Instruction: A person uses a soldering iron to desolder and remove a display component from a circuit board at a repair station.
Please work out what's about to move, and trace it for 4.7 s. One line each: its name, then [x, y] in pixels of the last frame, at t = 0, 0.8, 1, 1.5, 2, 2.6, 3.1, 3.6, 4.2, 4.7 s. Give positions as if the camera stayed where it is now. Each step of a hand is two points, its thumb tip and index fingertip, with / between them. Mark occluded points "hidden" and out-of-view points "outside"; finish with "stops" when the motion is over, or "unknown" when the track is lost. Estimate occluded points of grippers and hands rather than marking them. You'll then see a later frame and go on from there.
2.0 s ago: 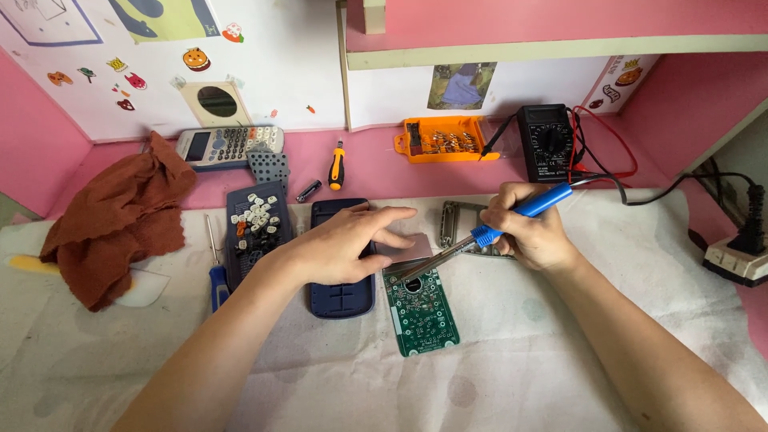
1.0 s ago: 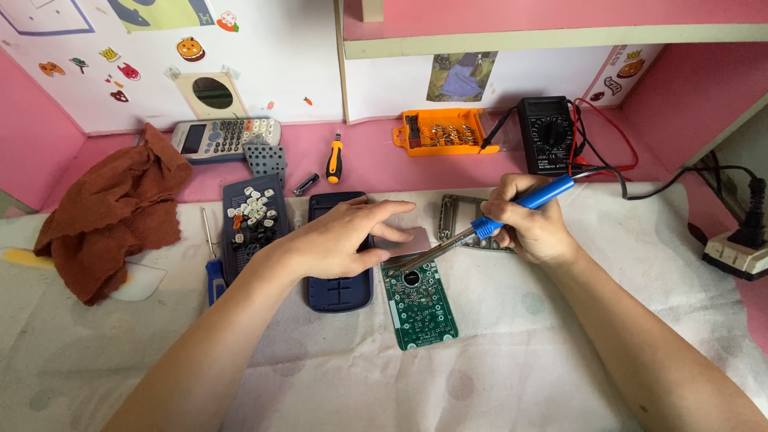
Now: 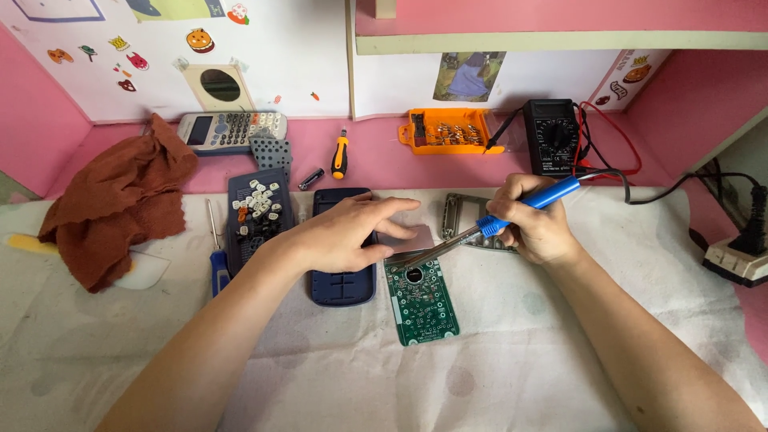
blue-handled soldering iron: [490, 226] [492, 223] [492, 225] [491, 224] [491, 225] [492, 223] [505, 218] [548, 179] [558, 172] [559, 171]
green circuit board with attached display: [418, 287] [418, 287] [418, 287] [418, 287] [418, 287] [418, 287] [418, 287] [418, 293] [423, 321] [441, 327]
left hand: [388, 251]/[422, 203] [388, 250]/[424, 205] [387, 251]/[423, 206] [388, 251]/[423, 207] [390, 252]/[424, 214] [389, 252]/[423, 214] [394, 257]/[420, 215] [408, 286]/[405, 235] [424, 254]/[450, 246] [407, 323]/[456, 278]
right hand: [489, 207]/[506, 216] [492, 204]/[510, 212] [491, 206]/[507, 214] [489, 206]/[505, 214] [488, 207]/[505, 216] [491, 206]/[507, 214] [510, 198]/[522, 204] [555, 160]/[577, 187] [566, 153]/[582, 180] [567, 153]/[581, 172]

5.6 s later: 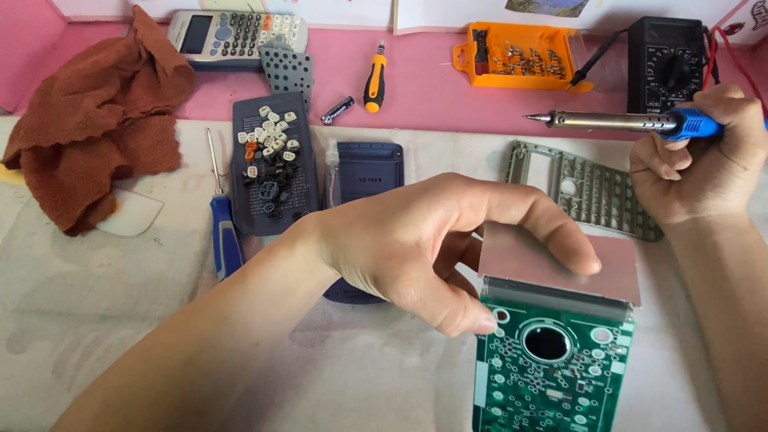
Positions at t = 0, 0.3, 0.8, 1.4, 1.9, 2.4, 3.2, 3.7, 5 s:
blue-handled soldering iron: [679, 124] [683, 122] [671, 148] [611, 171] [607, 171] [604, 174] stops
green circuit board with attached display: [548, 354] [532, 335] [440, 241] stops
left hand: [490, 322]/[578, 267] [479, 301]/[569, 253] [437, 207]/[442, 189] [434, 217]/[449, 174] stops
right hand: [702, 96]/[718, 140] [707, 94]/[721, 134] [699, 121]/[727, 142] [621, 140]/[651, 162] [623, 143]/[646, 162] [613, 146]/[642, 162] [612, 145]/[640, 162] [613, 145]/[642, 162] [613, 152]/[642, 167]

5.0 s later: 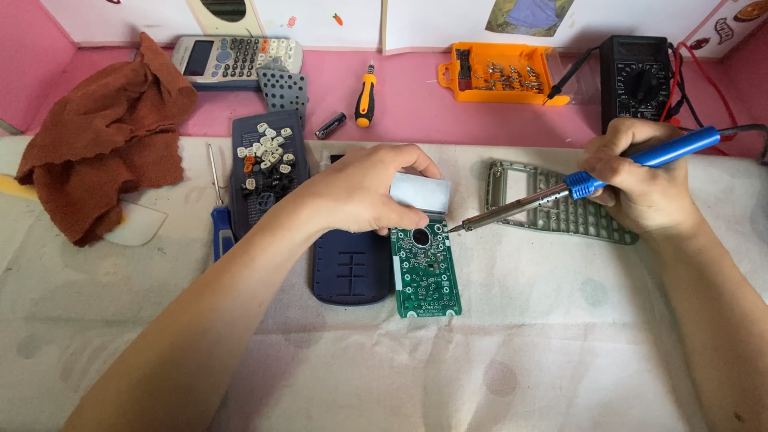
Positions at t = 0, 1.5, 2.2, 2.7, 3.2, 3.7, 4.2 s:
right hand: [585, 161]/[613, 175] [597, 195]/[602, 175] [594, 190]/[599, 174] stops

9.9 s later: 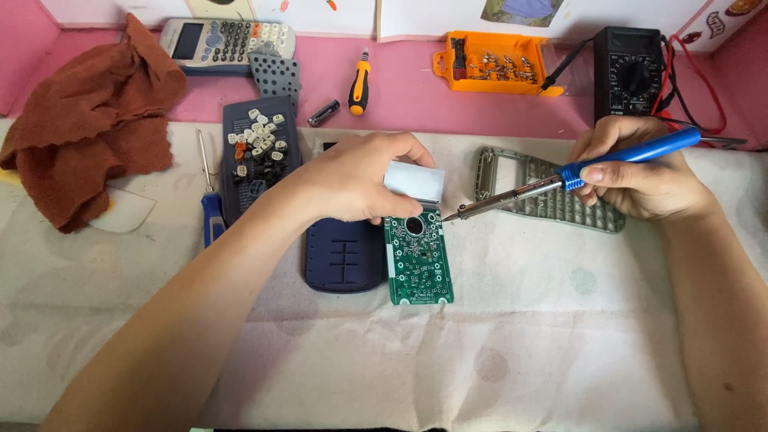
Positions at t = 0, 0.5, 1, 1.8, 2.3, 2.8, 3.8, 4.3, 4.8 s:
blue-handled soldering iron: [572, 176] [570, 177] [573, 177] [569, 177] [573, 177] [574, 175] outside outside outside
right hand: [586, 177]/[590, 164] [586, 178]/[589, 165] [588, 178]/[592, 165] [584, 179]/[589, 165] [586, 178]/[592, 166] [589, 174]/[594, 163] outside unknown

